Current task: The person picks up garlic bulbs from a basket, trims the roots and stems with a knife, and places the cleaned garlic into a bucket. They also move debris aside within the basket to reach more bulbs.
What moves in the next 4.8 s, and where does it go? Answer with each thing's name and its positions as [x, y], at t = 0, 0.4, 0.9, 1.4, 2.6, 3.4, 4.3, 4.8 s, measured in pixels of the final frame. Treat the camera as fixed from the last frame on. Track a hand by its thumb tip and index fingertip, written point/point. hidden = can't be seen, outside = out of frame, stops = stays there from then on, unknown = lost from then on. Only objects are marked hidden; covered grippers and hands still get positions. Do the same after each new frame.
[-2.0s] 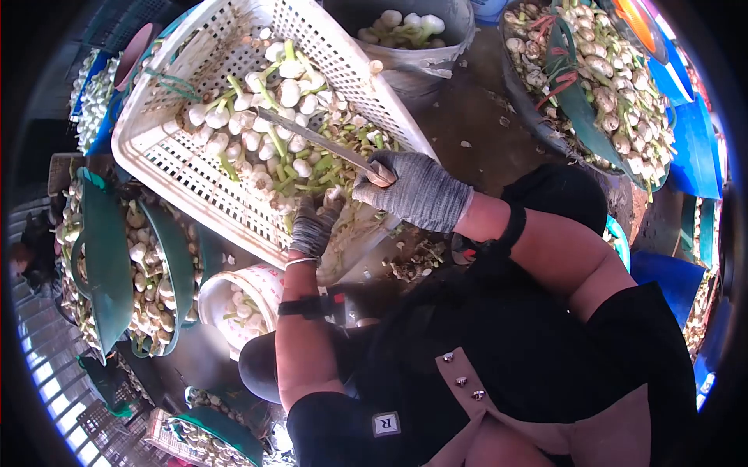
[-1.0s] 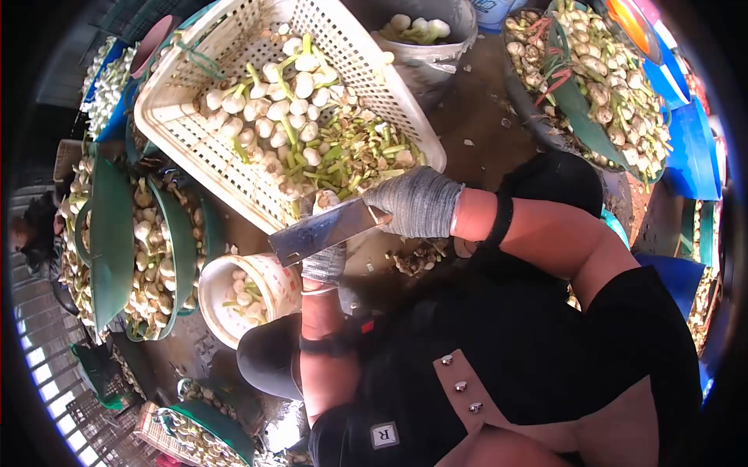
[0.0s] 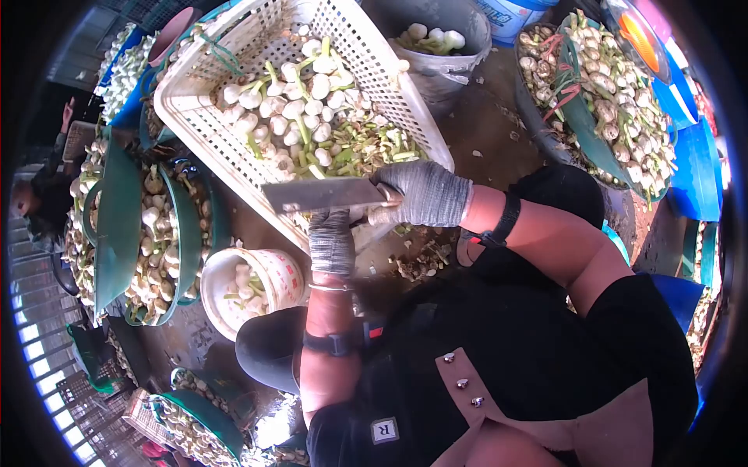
broad-bladed knife: [330, 195] [351, 147] [345, 158] [351, 182] [352, 166] [334, 226] [340, 146] [347, 158]
garlic bulb with stem: hidden hidden hidden [326, 195] [341, 209] [322, 200] hidden hidden
left hand: [350, 215]/[344, 195] [209, 264]/[179, 268] [325, 201]/[317, 195] [326, 199]/[336, 200] [318, 199]/[324, 196] [335, 217]/[331, 199] [237, 247]/[213, 238] [336, 206]/[328, 208]
right hand: [374, 217]/[372, 195] [386, 187]/[401, 178] [383, 187]/[394, 179] [391, 203]/[400, 198] [362, 222]/[362, 203] [387, 213]/[377, 196] [377, 179]/[391, 171] [389, 178]/[399, 171]

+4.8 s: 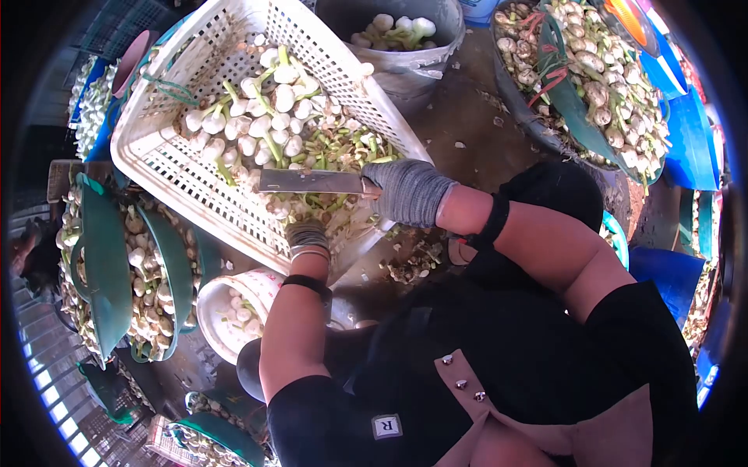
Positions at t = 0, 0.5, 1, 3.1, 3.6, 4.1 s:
broad-bladed knife: [318, 182] [310, 227] [323, 279] [304, 183] [311, 253] [310, 155]
garlic bulb with stem: hidden hidden [317, 239] [320, 243] [329, 259] hidden
left hand: [318, 219]/[311, 221] [331, 233]/[330, 212] [332, 259]/[325, 241] [350, 244]/[300, 224] [317, 249]/[317, 234] [292, 234]/[270, 219]
right hand: [364, 198]/[375, 187] [361, 223]/[362, 212] [373, 250]/[364, 240] [335, 229]/[341, 227] [361, 267]/[350, 234] [339, 209]/[352, 202]

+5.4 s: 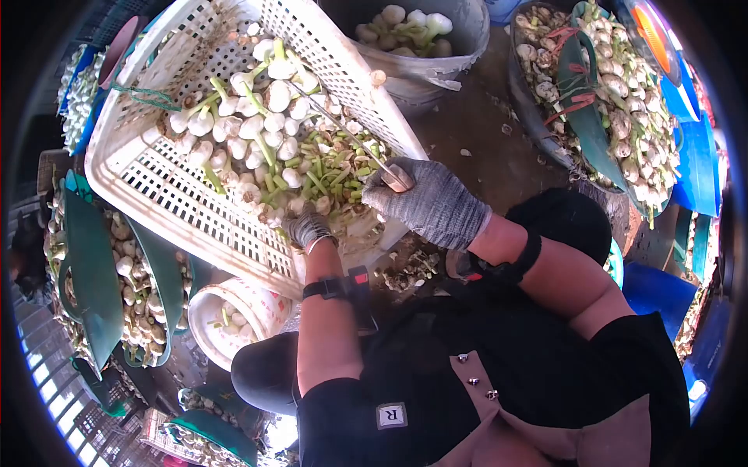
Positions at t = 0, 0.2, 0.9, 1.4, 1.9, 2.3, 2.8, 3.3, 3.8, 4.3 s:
broad-bladed knife: [351, 135] [354, 139] [333, 203] [334, 191] [323, 177] [312, 303] [355, 187] [314, 306] [335, 226] outside
large garlic bulb with stem: hidden hidden [341, 222] [325, 255] [294, 240] [298, 236] [307, 291] [298, 239] [330, 266] outside
left hand: [315, 204]/[289, 207] [321, 200]/[293, 200] [330, 210]/[331, 194] [342, 259]/[336, 237] [319, 269]/[306, 228] [319, 270]/[319, 251] [338, 300]/[327, 290] [343, 273]/[320, 245] [379, 278]/[323, 257] [331, 221]/[305, 201]
right hand: [369, 206]/[370, 190] [370, 204]/[371, 190] [372, 229]/[387, 217] [371, 237]/[391, 221] [328, 232]/[341, 240] [373, 285]/[368, 271] [392, 206]/[393, 200] [374, 292]/[377, 279] [361, 295]/[364, 289] outside

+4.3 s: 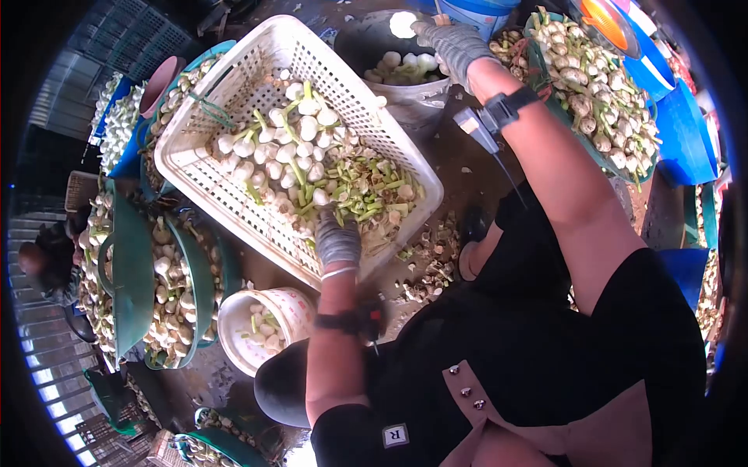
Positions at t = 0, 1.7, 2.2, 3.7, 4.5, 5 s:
broad-bladed knife: [439, 12] [369, 190] [335, 266] [344, 250] [327, 229] [336, 170]
large garlic bulb with stem: [403, 25] [404, 51] stops
large garlic bulb with stem: hidden [336, 250] [331, 239] [324, 238] [356, 248] [377, 182]
left hand: [353, 215]/[332, 201] [365, 247]/[334, 233] [358, 253]/[342, 241] [345, 243]/[336, 235] [350, 240]/[349, 221] [384, 231]/[378, 220]
right hand: [407, 28]/[416, 35] [409, 206]/[411, 200] [378, 249]/[376, 246] [387, 240]/[379, 231] [366, 256]/[358, 230] [366, 215]/[378, 199]

